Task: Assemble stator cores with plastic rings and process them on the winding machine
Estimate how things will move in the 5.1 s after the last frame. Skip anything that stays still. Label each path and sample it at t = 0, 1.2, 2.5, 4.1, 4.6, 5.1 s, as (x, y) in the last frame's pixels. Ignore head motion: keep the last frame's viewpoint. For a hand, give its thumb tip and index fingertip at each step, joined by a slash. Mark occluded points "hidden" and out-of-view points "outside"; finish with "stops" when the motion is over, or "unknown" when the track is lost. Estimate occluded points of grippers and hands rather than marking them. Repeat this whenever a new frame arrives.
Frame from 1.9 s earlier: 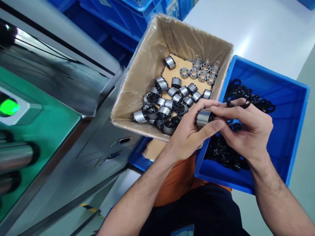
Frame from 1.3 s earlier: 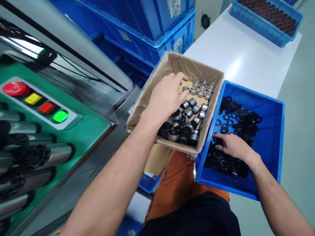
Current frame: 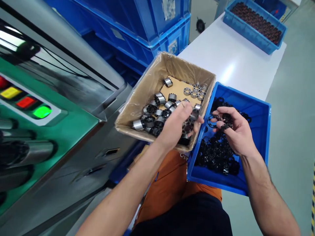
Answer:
silver stator core: (193, 116) (194, 123) (192, 120) hidden hidden hidden
silver stator core: (188, 127) (192, 135) (190, 133) (184, 123) (192, 123) (198, 124)
black plastic ring: (214, 121) (198, 124) (188, 118) hidden hidden hidden
black plastic ring: (226, 121) (211, 132) (219, 134) hidden (226, 126) (216, 141)
black plastic ring: hidden hidden hidden (209, 128) (215, 119) (201, 126)
left hand: (195, 102)/(195, 110) (192, 114)/(202, 120) (197, 112)/(200, 114) (199, 120)/(186, 99) (190, 109)/(200, 125) (198, 116)/(206, 118)
right hand: (215, 122)/(216, 110) (196, 133)/(198, 123) (204, 124)/(205, 117) (207, 133)/(204, 127) (213, 119)/(212, 112) (199, 132)/(200, 122)

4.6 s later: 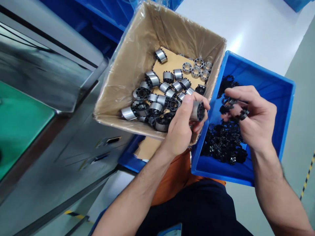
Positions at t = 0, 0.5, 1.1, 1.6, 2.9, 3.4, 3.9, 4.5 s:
silver stator core: (197, 110) (204, 112) (200, 111) (201, 112) (203, 111) (203, 110) (202, 110) (199, 111)
black plastic ring: (243, 114) (231, 135) (225, 133) (226, 130) (208, 111) (210, 110) (208, 110) (207, 112)
black plastic ring: (228, 104) (210, 114) (206, 112) (208, 113) hidden hidden hidden hidden
left hand: (193, 88)/(207, 112) (205, 99)/(215, 103) (193, 94)/(211, 104) (192, 98)/(213, 104) (199, 96)/(209, 105) (198, 100)/(209, 105) (195, 100)/(209, 102) (195, 97)/(209, 101)
right hand: (225, 103)/(224, 94) (206, 123)/(208, 109) (204, 127)/(205, 112) (202, 127)/(203, 118) (202, 127)/(207, 103) (201, 123)/(210, 99) (201, 126)/(208, 103) (200, 125)/(209, 105)

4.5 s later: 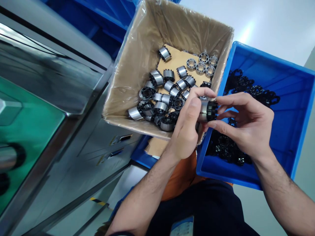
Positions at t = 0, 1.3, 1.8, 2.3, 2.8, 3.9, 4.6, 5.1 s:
silver stator core: (191, 64) (191, 64) (191, 64) (191, 64) (191, 64) (191, 64) (194, 56) (198, 43)
silver stator core: (203, 58) (203, 58) (203, 58) (203, 58) (203, 58) (203, 58) (199, 63) (193, 69)
bunch of black plastic rings: hidden hidden hidden hidden hidden (234, 102) (253, 97) (249, 102)
left hand: (197, 95)/(214, 99) (201, 92)/(216, 103) (191, 94)/(213, 98) (199, 96)/(213, 101) (204, 99)/(217, 104) (190, 66)/(195, 51) (193, 70)/(199, 60) (203, 14)/(197, 55)
right hand: (204, 125)/(213, 104) (204, 128)/(210, 106) (201, 130)/(210, 106) (204, 130)/(212, 109) (204, 133)/(214, 113) (231, 106)/(229, 98) (251, 81)/(252, 77) (243, 84)/(243, 76)

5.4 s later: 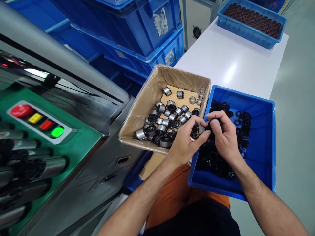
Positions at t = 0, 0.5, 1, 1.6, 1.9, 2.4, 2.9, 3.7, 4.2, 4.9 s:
silver stator core: (196, 130) (189, 125) (190, 132) (180, 129) (190, 126) (190, 130) (192, 133) (180, 132) hidden hidden
silver stator core: (184, 118) (189, 139) (185, 139) (181, 140) (188, 139) (188, 142) (188, 144) (164, 137) (148, 132) (186, 127)
bunch of black plastic rings: (215, 126) (210, 128) (207, 135) (211, 127) (208, 131) (209, 132) (210, 134) (214, 129) (211, 135) (214, 132)
left hand: (212, 130)/(204, 127) (190, 115)/(196, 121) (189, 124)/(201, 117) (177, 116)/(184, 128) (190, 118)/(198, 117) (186, 120)/(199, 122) (189, 122)/(203, 123) (191, 136)/(189, 127) (180, 126)/(169, 111) (194, 124)/(188, 114)
right hand: (207, 120)/(206, 119) (196, 137)/(204, 121) (189, 144)/(194, 130) (202, 134)/(209, 122) (193, 139)/(209, 138) (190, 139)/(196, 125) (189, 144)/(200, 131) (200, 133)/(203, 118) (203, 140)/(200, 121) (195, 137)/(202, 134)

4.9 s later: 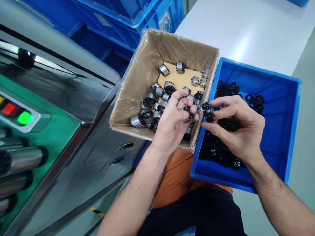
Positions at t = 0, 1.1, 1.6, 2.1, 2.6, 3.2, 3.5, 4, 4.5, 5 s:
silver stator core: (186, 113) (190, 120) (182, 118) (192, 127) (187, 121) (192, 116) (194, 118) (194, 117) (182, 115) hidden
bunch of black plastic rings: (224, 120) (219, 126) (223, 123) (215, 134) (222, 126) (220, 127) (219, 126) (218, 126) (226, 118) (231, 107)
left hand: (197, 109)/(190, 97) (194, 112)/(203, 108) (196, 111)/(193, 121) (219, 128)/(209, 127) (206, 118)/(204, 115) (188, 100)/(202, 111) (190, 106)/(204, 109) (185, 105)/(203, 109) (198, 106)/(195, 108) (175, 103)/(169, 92)
right hand: (197, 126)/(206, 123) (195, 132)/(193, 117) (199, 129)/(200, 103) (183, 151)/(186, 124) (194, 137)/(198, 111) (195, 129)/(197, 109) (193, 133)/(195, 112) (194, 131)/(193, 109) (218, 103)/(217, 95) (222, 102)/(231, 92)

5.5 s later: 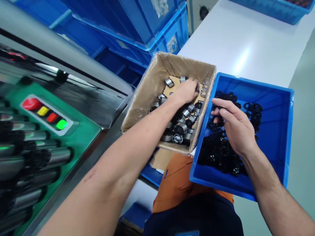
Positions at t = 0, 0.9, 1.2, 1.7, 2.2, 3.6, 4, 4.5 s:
silver stator core: (197, 88) (186, 125) (185, 126) (188, 130) (191, 133) (185, 124) stops
bunch of black plastic rings: (220, 119) (195, 125) (196, 126) (197, 128) (196, 127) (192, 124) stops
left hand: (196, 92)/(199, 87) (184, 118)/(198, 113) (185, 122)/(201, 114) (187, 126)/(204, 115) (214, 136)/(204, 130) (182, 116)/(194, 114) (185, 116)/(196, 116) (187, 117)/(196, 116)
right hand: (217, 109)/(210, 102) (190, 136)/(195, 116) (189, 136)/(195, 121) (187, 141)/(195, 126) (242, 118)/(213, 122) (189, 136)/(194, 114) (190, 136)/(190, 124) (189, 137)/(191, 123)

